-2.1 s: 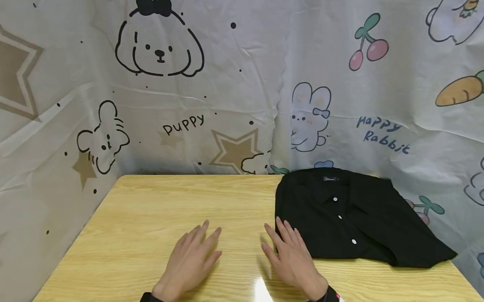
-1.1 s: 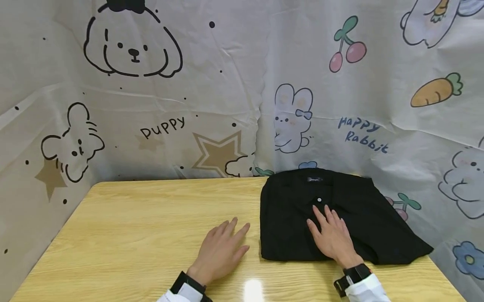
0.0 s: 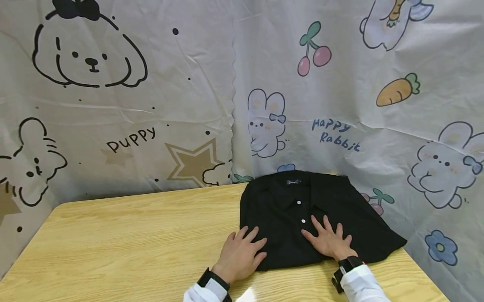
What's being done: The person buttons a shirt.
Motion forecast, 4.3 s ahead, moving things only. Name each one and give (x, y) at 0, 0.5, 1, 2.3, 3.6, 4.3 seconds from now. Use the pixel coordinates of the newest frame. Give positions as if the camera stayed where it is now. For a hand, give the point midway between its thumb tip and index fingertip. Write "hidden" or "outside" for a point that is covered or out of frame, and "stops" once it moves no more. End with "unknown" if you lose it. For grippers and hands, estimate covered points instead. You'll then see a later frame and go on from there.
black button-up shirt: (311, 221) (299, 227) (276, 238) (224, 263) (215, 264) (217, 258)
left hand: (261, 243) (244, 250) (215, 268) outside (115, 270) (119, 257)

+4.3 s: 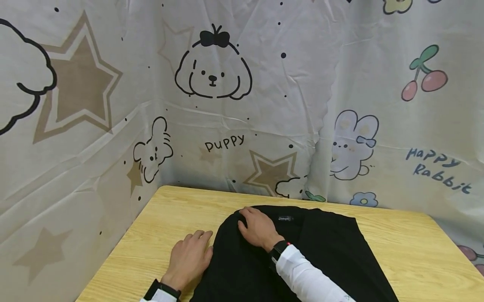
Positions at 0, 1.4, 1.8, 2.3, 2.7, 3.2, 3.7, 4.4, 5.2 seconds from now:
black button-up shirt: (289, 263) (292, 265) (295, 265) (295, 266) (290, 267) (278, 268) stops
left hand: (209, 237) (223, 226) (229, 227) (233, 245) (210, 243) (177, 236) (166, 227) (164, 241) (166, 247)
right hand: (234, 213) (233, 215) (235, 217) (241, 211) (243, 209) (236, 212) (230, 214) (227, 218) (228, 221)

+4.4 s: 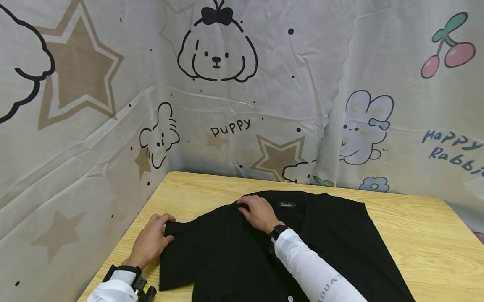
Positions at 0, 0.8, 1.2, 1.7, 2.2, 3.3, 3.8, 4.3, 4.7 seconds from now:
left hand: (173, 226) (175, 232) (191, 223) (220, 214) (255, 210) (324, 217) (324, 220) (329, 213) (327, 210)
right hand: (233, 205) (235, 208) (238, 201) (264, 198) (299, 200) (348, 214) (346, 221) (346, 222) (345, 225)

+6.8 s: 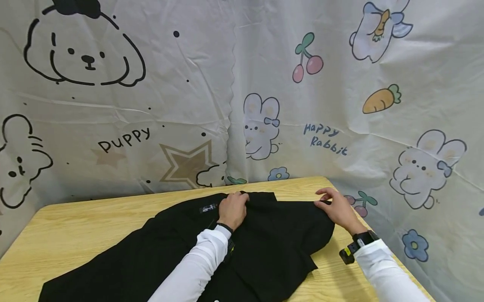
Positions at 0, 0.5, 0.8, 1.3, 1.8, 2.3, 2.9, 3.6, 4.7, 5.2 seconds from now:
black button-up shirt: (213, 253) (214, 254) (213, 254) (215, 254) (215, 253) (215, 253) (212, 256) (210, 255) (209, 236) (209, 227)
left hand: (242, 199) (229, 203) (216, 205) (254, 224) (259, 236) (261, 241) (188, 209) (132, 239) (116, 197) (122, 195)
right hand: (309, 196) (308, 216) (302, 207) (315, 233) (311, 222) (319, 244) (270, 213) (258, 210) (264, 176) (262, 172)

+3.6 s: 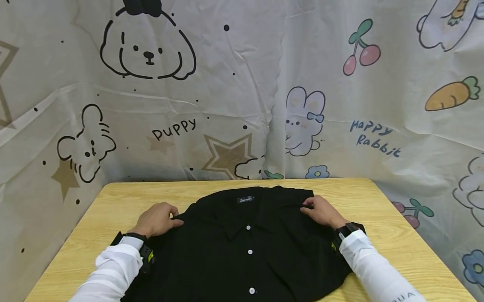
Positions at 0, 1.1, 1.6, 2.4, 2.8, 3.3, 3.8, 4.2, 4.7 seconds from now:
black button-up shirt: (246, 244) (246, 226) (245, 218) (244, 210) stops
left hand: (178, 220) (166, 182) (170, 180) (178, 176) (187, 191) (185, 191) (167, 227) (174, 246) (176, 244)
right hand: (294, 206) (303, 173) (301, 169) (294, 171) (293, 187) (295, 188) (322, 203) (332, 234) (323, 226)

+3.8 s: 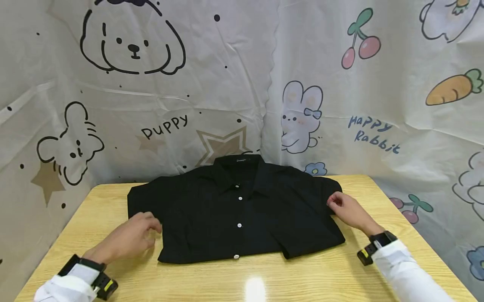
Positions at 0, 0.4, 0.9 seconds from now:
left hand: (158, 231) (165, 251) (167, 249)
right hand: (319, 203) (330, 234) (320, 226)

